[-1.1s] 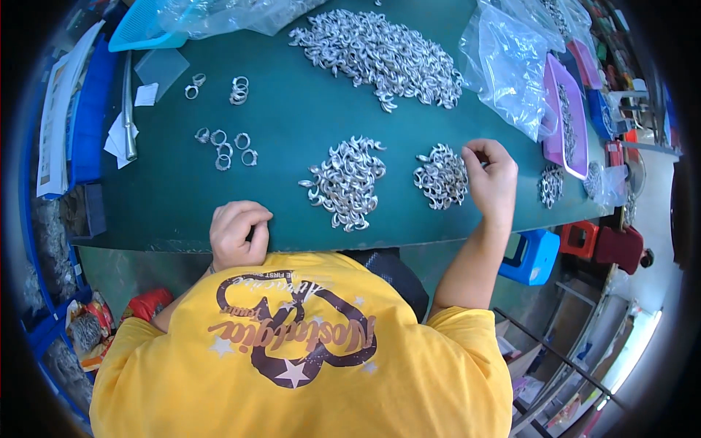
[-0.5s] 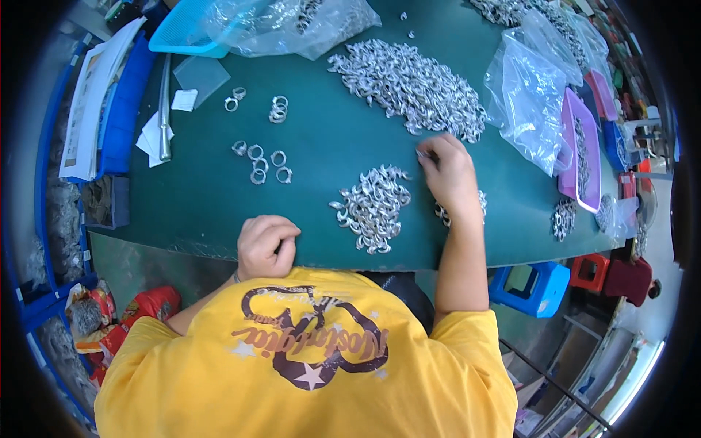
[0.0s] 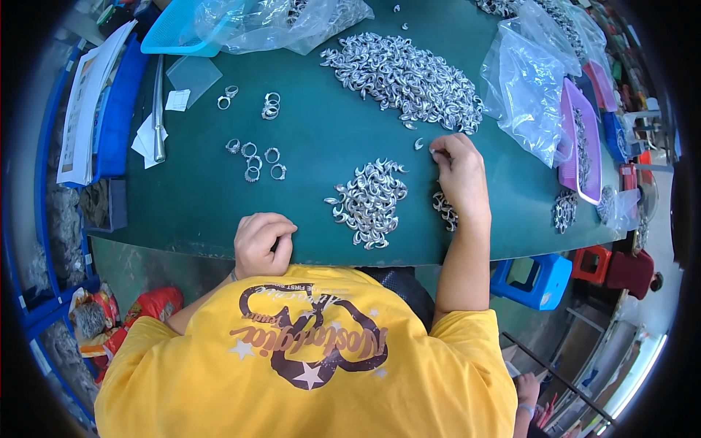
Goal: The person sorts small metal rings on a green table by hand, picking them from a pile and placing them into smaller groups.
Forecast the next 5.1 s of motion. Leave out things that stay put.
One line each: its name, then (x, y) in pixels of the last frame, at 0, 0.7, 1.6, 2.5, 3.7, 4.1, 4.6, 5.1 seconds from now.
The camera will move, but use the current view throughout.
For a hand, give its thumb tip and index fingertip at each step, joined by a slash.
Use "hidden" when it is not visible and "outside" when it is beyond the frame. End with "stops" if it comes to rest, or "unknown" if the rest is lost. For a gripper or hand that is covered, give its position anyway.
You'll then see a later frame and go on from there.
right hand: (438, 155)/(435, 149) (479, 170)/(480, 167) (446, 152)/(446, 146) (426, 144)/(422, 132) (388, 136)/(383, 125) (441, 142)/(437, 135) (428, 153)/(425, 148) (433, 157)/(434, 154)

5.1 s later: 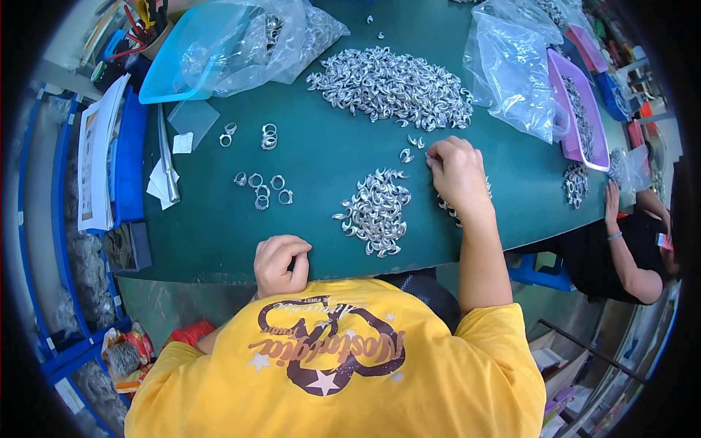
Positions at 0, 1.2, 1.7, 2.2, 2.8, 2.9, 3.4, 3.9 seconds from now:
right hand: (434, 158)/(434, 155) (416, 169)/(422, 169) (416, 171)/(417, 171) (412, 169)/(414, 166) (423, 164)/(423, 159) (418, 167)/(420, 163) (408, 166)/(408, 163) (431, 146)/(429, 143)

